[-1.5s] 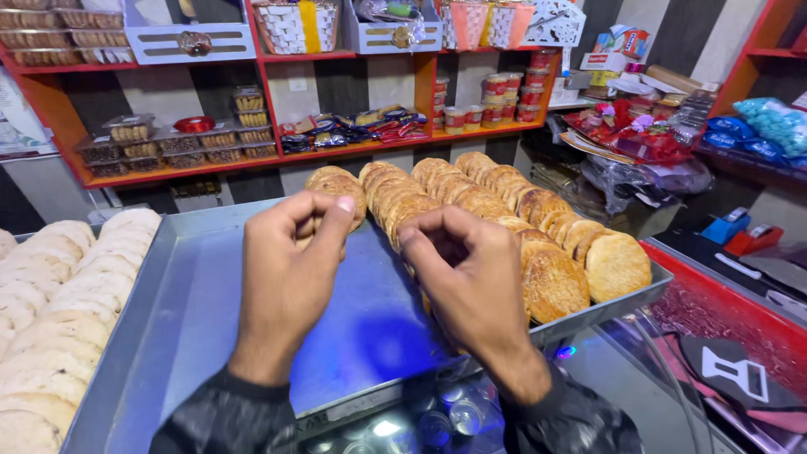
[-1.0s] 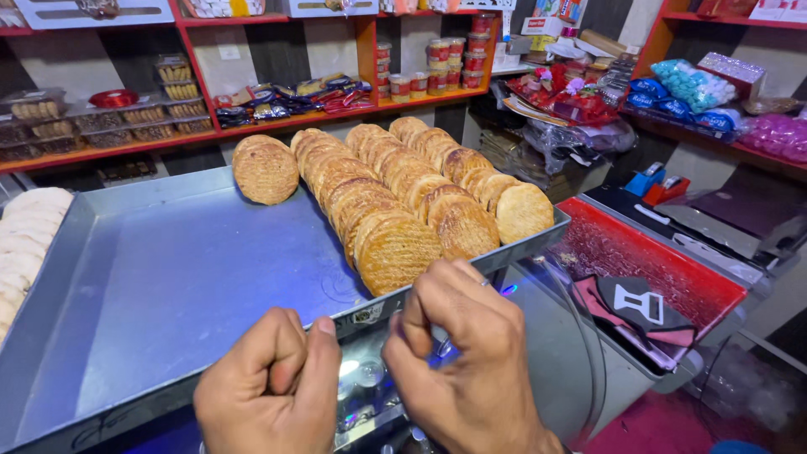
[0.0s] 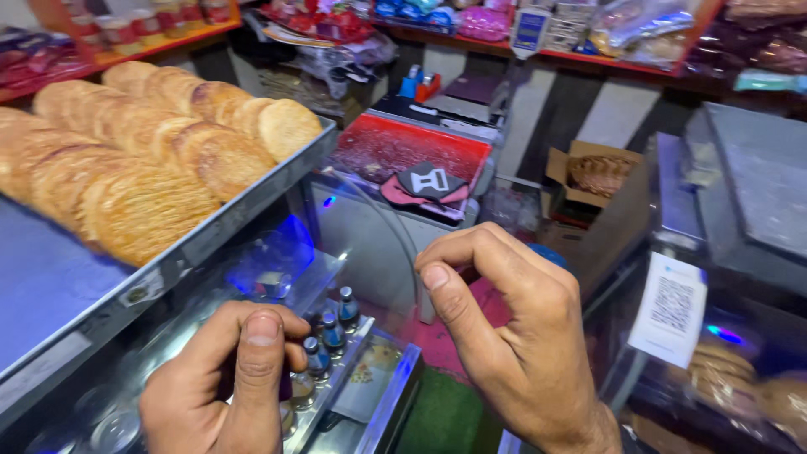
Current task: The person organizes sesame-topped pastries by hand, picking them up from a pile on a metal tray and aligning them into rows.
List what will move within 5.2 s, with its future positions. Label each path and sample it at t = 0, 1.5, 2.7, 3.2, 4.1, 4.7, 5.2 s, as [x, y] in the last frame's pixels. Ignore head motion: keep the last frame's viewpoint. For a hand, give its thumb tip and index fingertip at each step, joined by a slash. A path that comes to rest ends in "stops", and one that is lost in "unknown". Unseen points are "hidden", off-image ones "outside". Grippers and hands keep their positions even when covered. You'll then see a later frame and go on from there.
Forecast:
left hand: [261, 311]/[304, 331] outside outside outside outside outside outside
right hand: [430, 265]/[424, 282] outside outside outside outside outside outside

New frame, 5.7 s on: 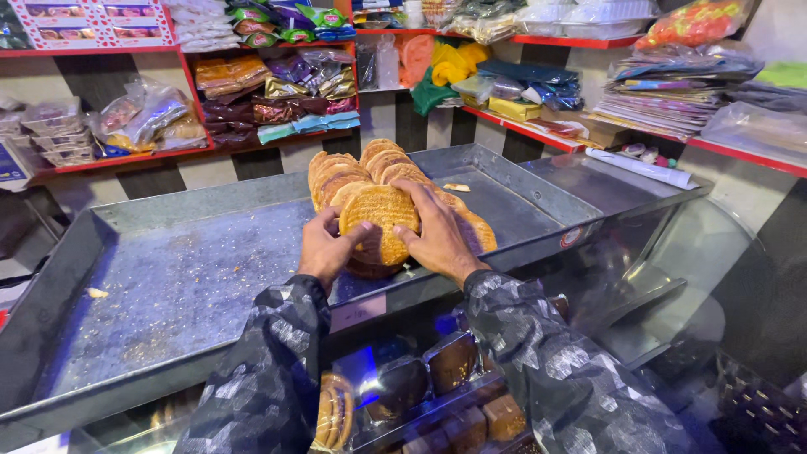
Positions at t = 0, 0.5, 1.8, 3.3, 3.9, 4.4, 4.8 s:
stack of round sesame pastries: [380, 226] [384, 223] [391, 205] outside outside hidden hidden
left hand: [369, 224]/[355, 207] [369, 239]/[351, 203] [367, 222]/[354, 172] outside/[150, 444] unknown
right hand: [395, 228]/[390, 180] [395, 225]/[401, 183] [408, 207]/[421, 164] outside/[315, 365] outside unknown

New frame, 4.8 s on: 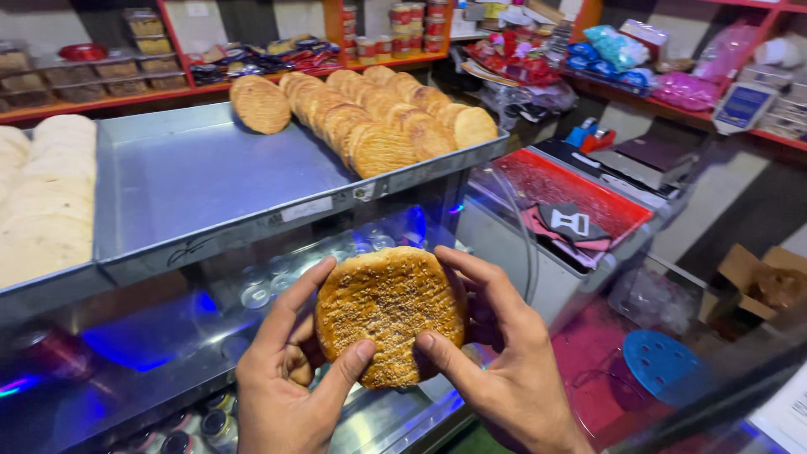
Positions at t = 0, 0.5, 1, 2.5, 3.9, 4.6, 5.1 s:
stack of round sesame pastries: [391, 315] [350, 229] [307, 159] [262, 111] [268, 113] [267, 101] [267, 101]
left hand: [372, 343]/[329, 264] [336, 261]/[289, 199] [293, 179]/[265, 115] [258, 120]/[244, 97] [268, 125]/[233, 100] [255, 96]/[244, 86] [299, 88]/[293, 70]
right hand: [416, 337]/[438, 255] [376, 246]/[364, 175] [318, 175]/[303, 103] [263, 158]/[274, 142] [270, 158]/[279, 144] [276, 110]/[275, 105] [338, 74]/[334, 86]

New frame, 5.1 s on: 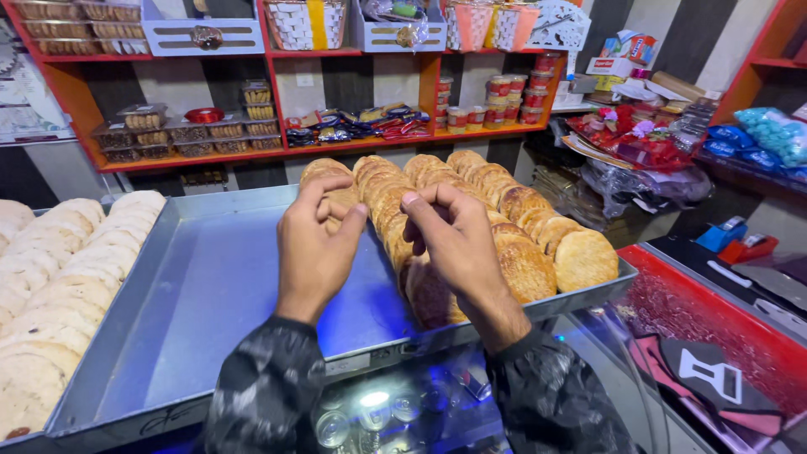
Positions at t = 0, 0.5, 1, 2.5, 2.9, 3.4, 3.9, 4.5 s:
left hand: [358, 210]/[355, 185] [405, 355]/[381, 444] outside unknown
right hand: [408, 198]/[402, 210] [514, 321]/[523, 389] outside unknown

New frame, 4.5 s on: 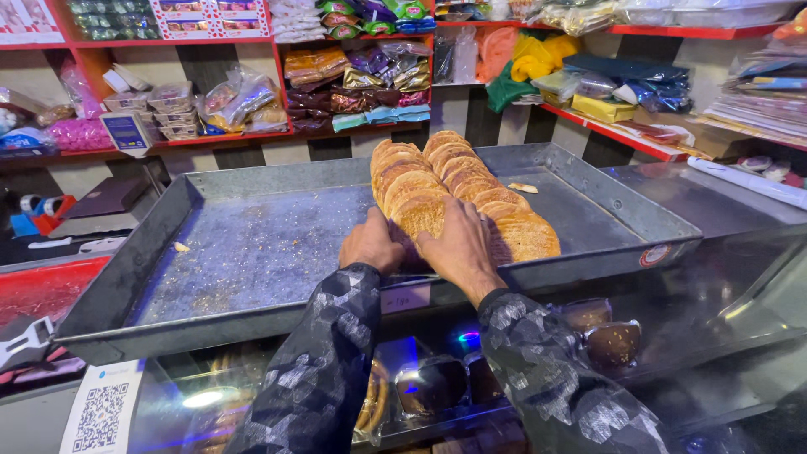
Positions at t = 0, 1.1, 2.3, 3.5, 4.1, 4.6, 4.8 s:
stack of round sesame pastries: [421, 223] [422, 215] [423, 210] [393, 293] outside outside hidden
left hand: [396, 240]/[383, 231] [423, 225]/[391, 197] [424, 229]/[395, 177] [387, 319]/[350, 235] outside/[93, 438] outside unknown
right hand: [422, 233]/[443, 199] [437, 224]/[456, 188] [430, 227]/[453, 179] [410, 314]/[418, 225] outside/[238, 414] unknown

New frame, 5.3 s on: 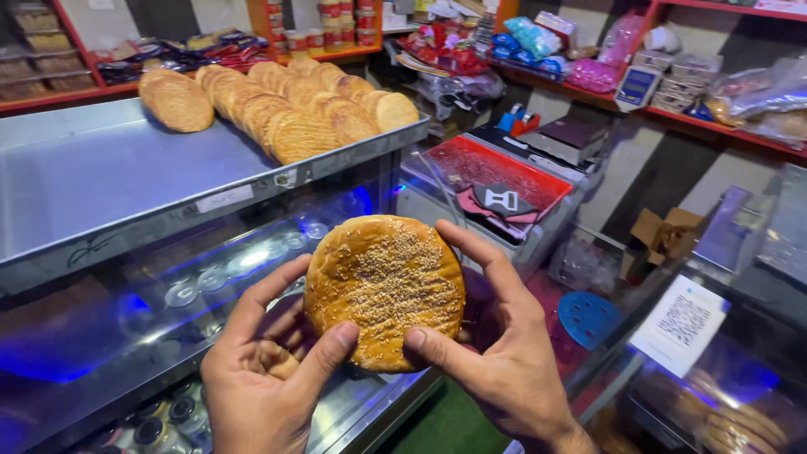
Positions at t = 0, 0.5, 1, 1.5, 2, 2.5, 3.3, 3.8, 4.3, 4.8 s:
stack of round sesame pastries: [385, 293] [345, 213] [270, 149] [169, 76] [175, 117] [183, 108] stops
left hand: [355, 331]/[307, 262] [348, 274]/[267, 196] [261, 186]/[217, 112] [160, 101]/[128, 44] [169, 138]/[145, 103] [180, 127]/[156, 95] [182, 127]/[151, 109] [184, 127]/[150, 112] [154, 113]/[141, 110] [151, 54]/[155, 56]
right hand: [405, 336]/[439, 227] [373, 226]/[378, 159] [301, 165]/[295, 112] [198, 96]/[193, 41] [179, 159]/[183, 130] [189, 149]/[192, 124] [189, 151]/[197, 132] [186, 146]/[192, 136] [172, 113]/[175, 101] [191, 56]/[181, 56]

